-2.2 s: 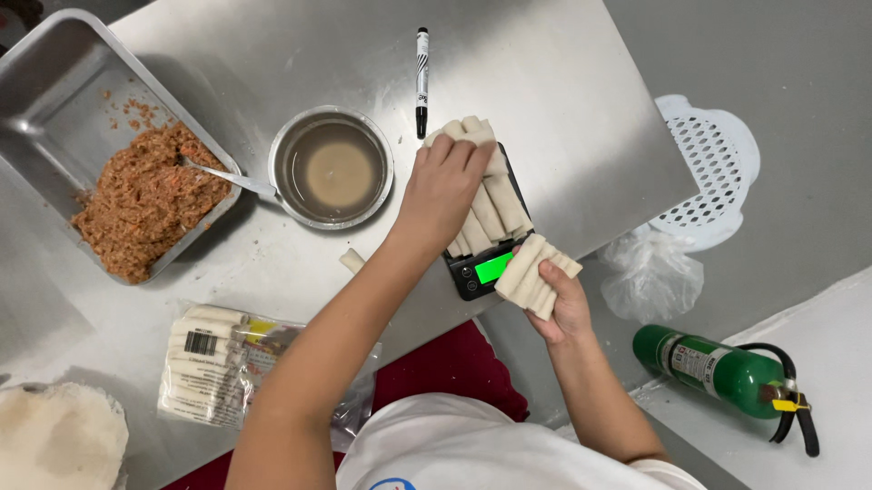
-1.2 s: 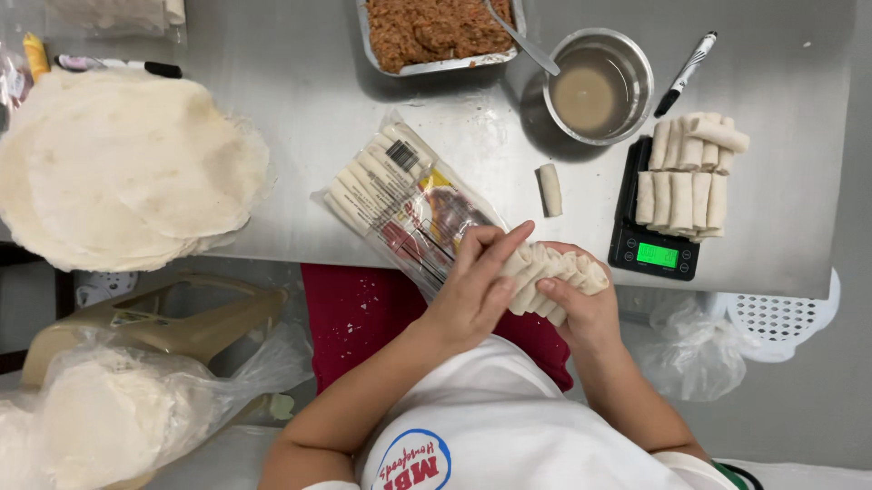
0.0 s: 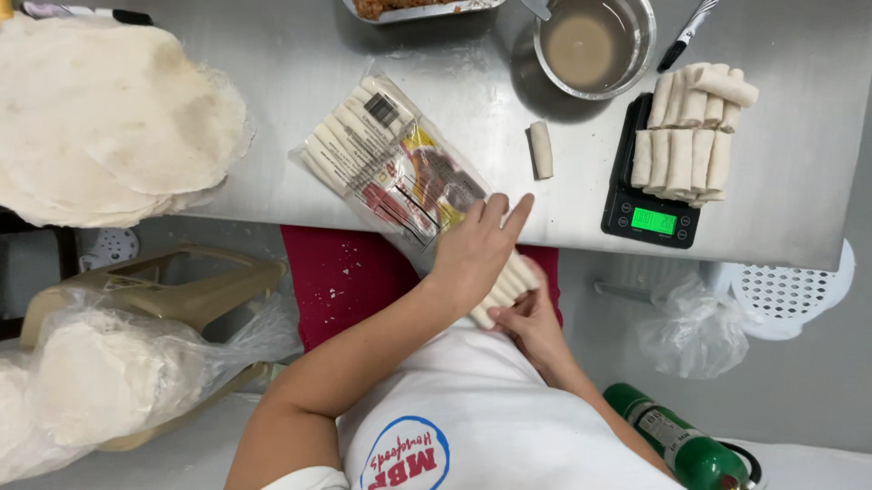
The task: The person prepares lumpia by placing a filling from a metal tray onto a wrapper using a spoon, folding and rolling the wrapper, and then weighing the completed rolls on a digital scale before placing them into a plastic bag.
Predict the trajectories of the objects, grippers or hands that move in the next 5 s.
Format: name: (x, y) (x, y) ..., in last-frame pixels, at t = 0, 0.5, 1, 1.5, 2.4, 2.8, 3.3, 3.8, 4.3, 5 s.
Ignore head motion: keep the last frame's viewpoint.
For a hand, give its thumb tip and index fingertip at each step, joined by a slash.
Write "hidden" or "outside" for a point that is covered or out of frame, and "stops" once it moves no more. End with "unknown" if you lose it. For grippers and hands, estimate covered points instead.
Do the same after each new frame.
bunch of lumpia rolls: (501, 289) (443, 209) (384, 179) (388, 185) stops
single lumpia roll: (541, 150) (541, 150) (541, 150) (541, 150) (553, 162) (558, 167) (584, 210) (651, 260) (653, 263) (540, 283)
single lumpia roll: (725, 87) (725, 87) (725, 87) (725, 87) (753, 146) (595, 242) (591, 233) (656, 273) (663, 276) (596, 271)
single lumpia roll: hidden hidden hidden hidden (639, 159) (639, 159) (639, 159) (639, 159) (646, 160) (526, 291)
left hand: (504, 232)/(524, 212) (503, 263)/(519, 250) (482, 271)/(477, 256) (370, 143)/(359, 104) (584, 148)/(564, 139) (557, 194)/(555, 144) (575, 229)/(585, 196) (650, 251)/(658, 240) (641, 184)/(642, 149) (567, 277)/(568, 259)
right hand: (493, 314)/(533, 263) (481, 265)/(497, 213) (446, 227)/(453, 179) (399, 219)/(403, 162) (751, 168)/(735, 154) (592, 252)/(588, 221) (600, 229)/(590, 204) (656, 257)/(657, 235) (654, 256)/(651, 233) (520, 287)/(521, 243)

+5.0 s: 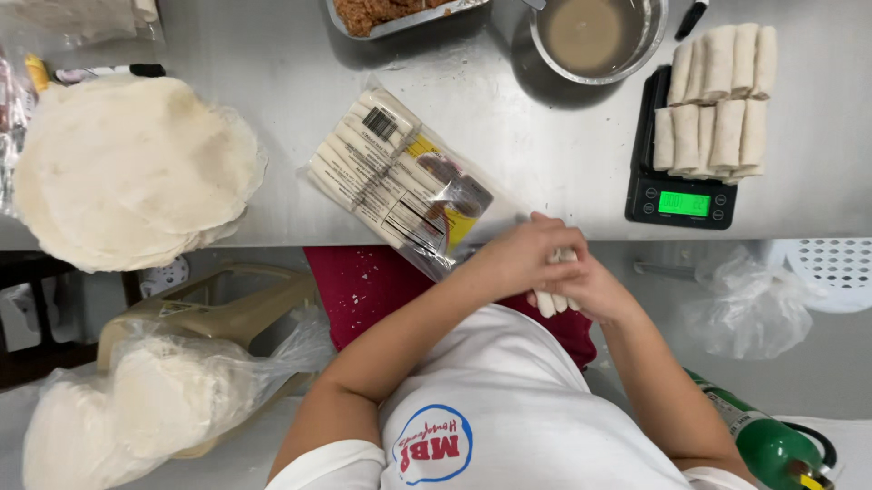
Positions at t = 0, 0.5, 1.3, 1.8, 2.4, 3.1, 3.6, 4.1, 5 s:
clear printed plastic bag: (406, 184) (406, 177) (409, 179) (417, 186) (409, 185) (406, 175) (404, 166) (423, 178) (433, 179)
single lumpia roll: (559, 283) (560, 269) (517, 226) (488, 197) (473, 185) hidden hidden hidden hidden
single lumpia roll: (626, 261) (574, 262) (527, 219) (496, 190) (481, 176) hidden hidden hidden hidden
single lumpia roll: (544, 293) (546, 278) (504, 235) (477, 206) (463, 194) hidden hidden hidden hidden
left hand: (584, 277)/(585, 257) (514, 267)/(519, 234) (526, 247)/(522, 239) (456, 156)/(458, 141) (446, 145)/(443, 140) (508, 198)/(503, 179) (538, 215)/(529, 217) (460, 176)/(473, 141) (681, 136)/(688, 123)
right hand: (538, 289)/(536, 243) (572, 305)/(583, 263) (507, 256)/(523, 220) (489, 231)/(517, 198) (475, 218)/(496, 190) (482, 205)/(488, 190) (470, 225)/(473, 225) (458, 236)/(450, 204) (786, 169)/(784, 139)

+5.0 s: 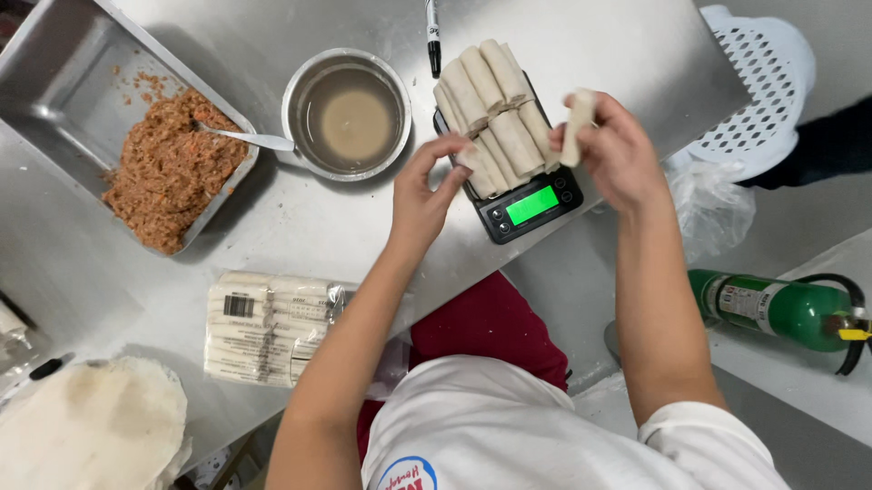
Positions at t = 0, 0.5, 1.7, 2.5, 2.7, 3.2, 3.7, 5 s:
bunch of lumpia rolls: (576, 128) (488, 235) (533, 245) (548, 234) (553, 236) stops
single lumpia roll: (473, 169) (472, 239) hidden hidden hidden hidden hidden hidden
single lumpia roll: hidden hidden (490, 158) (494, 166) (517, 213) (536, 229) stops
left hand: (468, 174)/(469, 159) (482, 260)/(469, 228) (505, 222)/(515, 212) (499, 163)/(509, 154) (516, 234)/(516, 197) (524, 257)/(539, 219) (517, 231)/(541, 218) (484, 184)/(506, 173)
right hand: (577, 143)/(562, 115) (494, 249)/(482, 218) (511, 239)/(512, 226) (535, 228)/(534, 213) (535, 229)/(536, 215) (529, 239)/(542, 233) (545, 249)/(550, 219) (558, 236)/(559, 221)

